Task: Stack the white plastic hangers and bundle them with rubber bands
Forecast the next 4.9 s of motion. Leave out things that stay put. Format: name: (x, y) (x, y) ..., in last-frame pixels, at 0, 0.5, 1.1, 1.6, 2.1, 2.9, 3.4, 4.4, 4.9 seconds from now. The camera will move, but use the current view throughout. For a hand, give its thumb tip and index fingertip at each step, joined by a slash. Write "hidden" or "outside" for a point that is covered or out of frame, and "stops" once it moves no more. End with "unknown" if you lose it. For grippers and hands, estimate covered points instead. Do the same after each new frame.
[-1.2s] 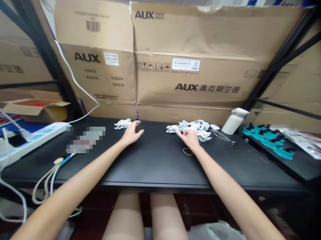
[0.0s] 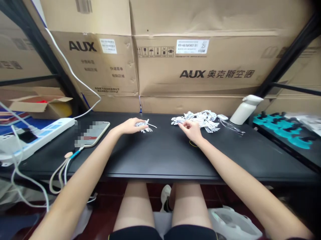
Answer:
white plastic hanger: hidden (150, 125) (160, 127) (164, 128) (165, 128) (168, 128) (169, 127) (154, 120) (153, 120)
white plastic hanger: hidden hidden hidden hidden hidden (157, 130) (161, 133) (159, 132) (167, 127)
left hand: (147, 127)/(147, 123) (134, 117)/(138, 113) (149, 127)/(151, 125) (149, 133)/(153, 125) (150, 131)/(147, 132) (154, 132)/(153, 134) (157, 134)/(155, 136) (155, 124)/(154, 119) (155, 125)/(153, 121)
right hand: (179, 124)/(184, 130) (158, 128)/(156, 127) (169, 129)/(165, 130) (174, 132)/(170, 132) (174, 133)/(171, 133) (177, 131)/(174, 132) (177, 131)/(176, 133) (166, 129)/(164, 128) (172, 131)/(171, 132)

